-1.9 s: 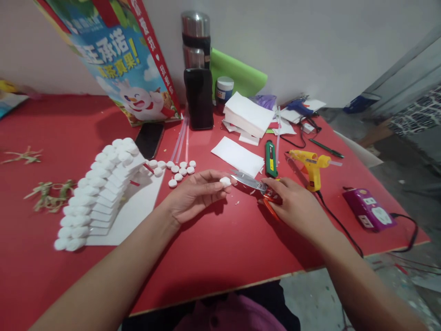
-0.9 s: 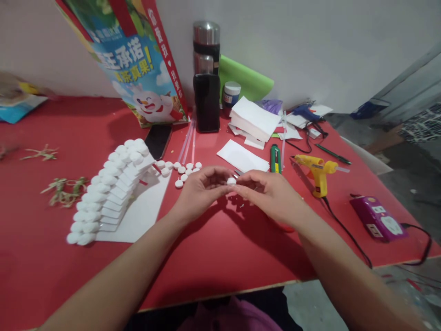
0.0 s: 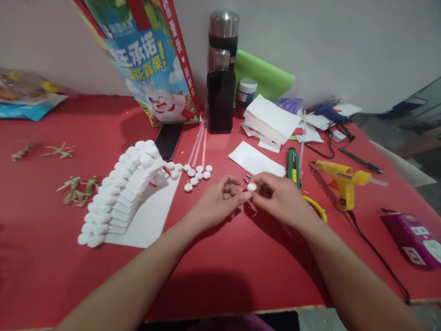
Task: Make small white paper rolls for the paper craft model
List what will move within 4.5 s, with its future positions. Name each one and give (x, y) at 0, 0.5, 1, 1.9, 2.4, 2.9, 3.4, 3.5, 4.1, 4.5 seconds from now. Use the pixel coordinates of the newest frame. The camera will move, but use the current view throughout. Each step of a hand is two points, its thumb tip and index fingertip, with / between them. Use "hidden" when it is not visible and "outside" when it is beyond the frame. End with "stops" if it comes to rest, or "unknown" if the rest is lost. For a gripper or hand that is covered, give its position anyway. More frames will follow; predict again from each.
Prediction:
scissors with red and yellow handles: (303, 202) (303, 202) (303, 202) (279, 198) (290, 197) (329, 215) (329, 212) (330, 212) (305, 235) (316, 225)
small white paper roll: (252, 187) (215, 173) (221, 173) stops
left hand: (252, 195)/(242, 192) (256, 218)/(238, 225) (249, 201)/(247, 210) (235, 178)/(231, 192) (234, 178)/(232, 186) (254, 201)/(242, 173) (278, 210)/(264, 175) (282, 209)/(267, 173) (229, 188)/(247, 172) (218, 179)/(234, 175)
right hand: (253, 189)/(251, 186) (216, 176)/(218, 176) (238, 175)/(231, 183) (297, 216)/(284, 189) (304, 213)/(287, 187) (335, 230)/(325, 204) (334, 228)/(323, 203) (334, 228)/(323, 202) (312, 250)/(297, 216) (325, 238)/(309, 211)

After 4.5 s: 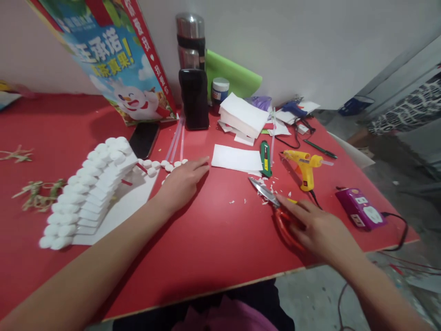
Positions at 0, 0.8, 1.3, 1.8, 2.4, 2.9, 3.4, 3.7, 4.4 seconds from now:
scissors with red and yellow handles: (277, 204) (277, 192) (277, 192) (277, 192) (277, 192) (277, 192) (283, 192) (287, 196) (290, 195)
thin stack of white tissue sheets: (237, 158) (229, 154) (207, 199) (285, 143) (217, 142) (214, 151) (214, 151) (214, 151) (223, 154)
left hand: (194, 174)/(210, 169) (217, 191)/(224, 192) (202, 176)/(211, 165) (195, 176)/(206, 170) (221, 201)/(239, 186) (216, 186)/(222, 175) (216, 188)/(222, 182) (211, 184)/(221, 184) (197, 174)/(209, 177)
right hand: (291, 217)/(278, 196) (225, 158)/(224, 158) (228, 202)/(210, 205) (288, 137)/(280, 143) (228, 152)/(224, 147) (215, 224)/(226, 190) (302, 209)/(292, 190) (304, 211)/(291, 193) (225, 174)/(223, 175)

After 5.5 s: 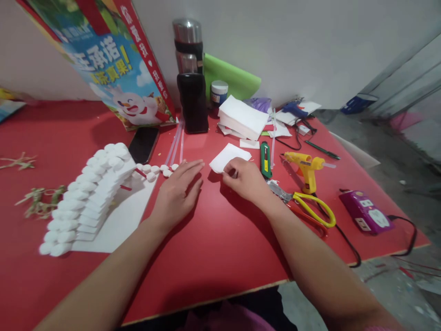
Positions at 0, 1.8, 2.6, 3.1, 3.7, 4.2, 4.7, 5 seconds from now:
small white paper roll: hidden (142, 121) (194, 179) hidden hidden (193, 184) (203, 173) (204, 175)
left hand: (202, 180)/(208, 166) (156, 136)/(137, 111) (193, 155)/(197, 149) (192, 164)/(195, 170) (106, 152)/(170, 146) (148, 155)/(145, 164) (195, 171)/(195, 161) (204, 176)/(202, 150)
right hand: (225, 174)/(226, 177) (217, 180)/(212, 184) (227, 181)/(226, 185) (224, 182)/(221, 185) (191, 198)/(181, 182) (196, 184)/(191, 181) (203, 169)/(206, 166) (204, 168)/(208, 167)

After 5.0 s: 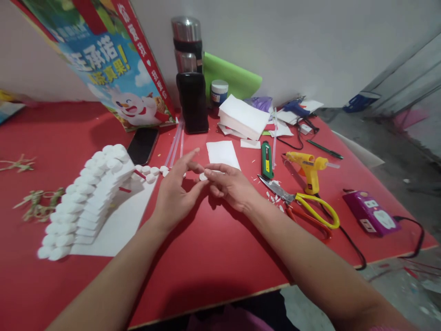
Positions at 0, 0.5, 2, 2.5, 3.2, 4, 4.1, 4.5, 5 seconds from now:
small white paper roll: (203, 177) (204, 186) (181, 174) hidden hidden hidden hidden hidden hidden
single white tissue sheet: hidden hidden hidden hidden (247, 151) (220, 189) (220, 187) (220, 185) (221, 192)
left hand: (204, 178)/(202, 151) (206, 187)/(210, 165) (187, 174)/(191, 159) (188, 168)/(184, 181) (188, 166)/(186, 168) (202, 176)/(198, 165) (200, 174)/(197, 172) (195, 174)/(193, 170) (197, 176)/(190, 173)
right hand: (203, 169)/(207, 168) (202, 167)/(204, 169) (224, 185)/(223, 187) (222, 184)/(221, 188) (262, 141)/(260, 149) (214, 182)/(215, 171) (215, 180)/(214, 168) (224, 171)/(219, 164) (227, 173)/(222, 178)

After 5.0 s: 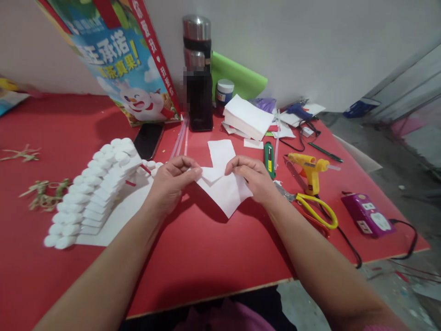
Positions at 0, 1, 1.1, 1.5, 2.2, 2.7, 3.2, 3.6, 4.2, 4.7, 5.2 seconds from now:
single white tissue sheet: (225, 188) (223, 188) (224, 188) (226, 187) (231, 194) (230, 187) (237, 201) (235, 193) (243, 197) (245, 201) (253, 204)
left hand: (203, 172)/(196, 169) (208, 173)/(205, 171) (206, 173)/(206, 169) (207, 174)/(206, 174) (213, 181)/(213, 176) (208, 174)/(209, 172) (214, 187)/(215, 184) (216, 184)/(213, 180) (213, 183)/(215, 188) (208, 180)/(213, 186) (211, 184)/(221, 188)
right hand: (232, 170)/(227, 174) (219, 180)/(216, 172) (222, 178)/(218, 170) (231, 179)/(224, 176) (220, 184)/(216, 179) (223, 182)/(213, 177) unknown

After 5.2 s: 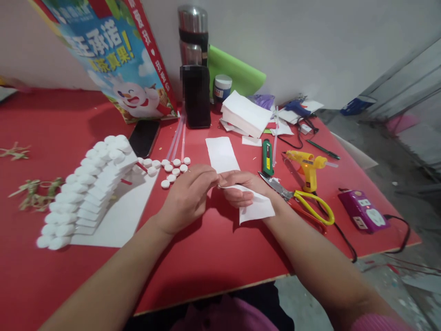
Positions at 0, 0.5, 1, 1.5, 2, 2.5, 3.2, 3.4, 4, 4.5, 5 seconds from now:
single white tissue sheet: (252, 202) (230, 191) (226, 185) (236, 196) (216, 176) (218, 175) (231, 199) (231, 202) (230, 198) (232, 196) (232, 196)
left hand: (209, 183)/(219, 187) (219, 179)/(212, 179) (217, 182)/(211, 184) (212, 180)/(214, 183) (211, 171)/(212, 179) (218, 177)/(210, 181) (209, 177)/(214, 182) (213, 178)/(216, 181) (212, 173)/(215, 173) (209, 172)/(215, 175) (209, 174)/(210, 179)
right hand: (221, 186)/(224, 184) (218, 187)/(221, 186) (217, 187)/(220, 187) (218, 184)/(219, 183) (215, 179)/(217, 181) (215, 177)/(218, 179) (208, 174)/(218, 177) stops

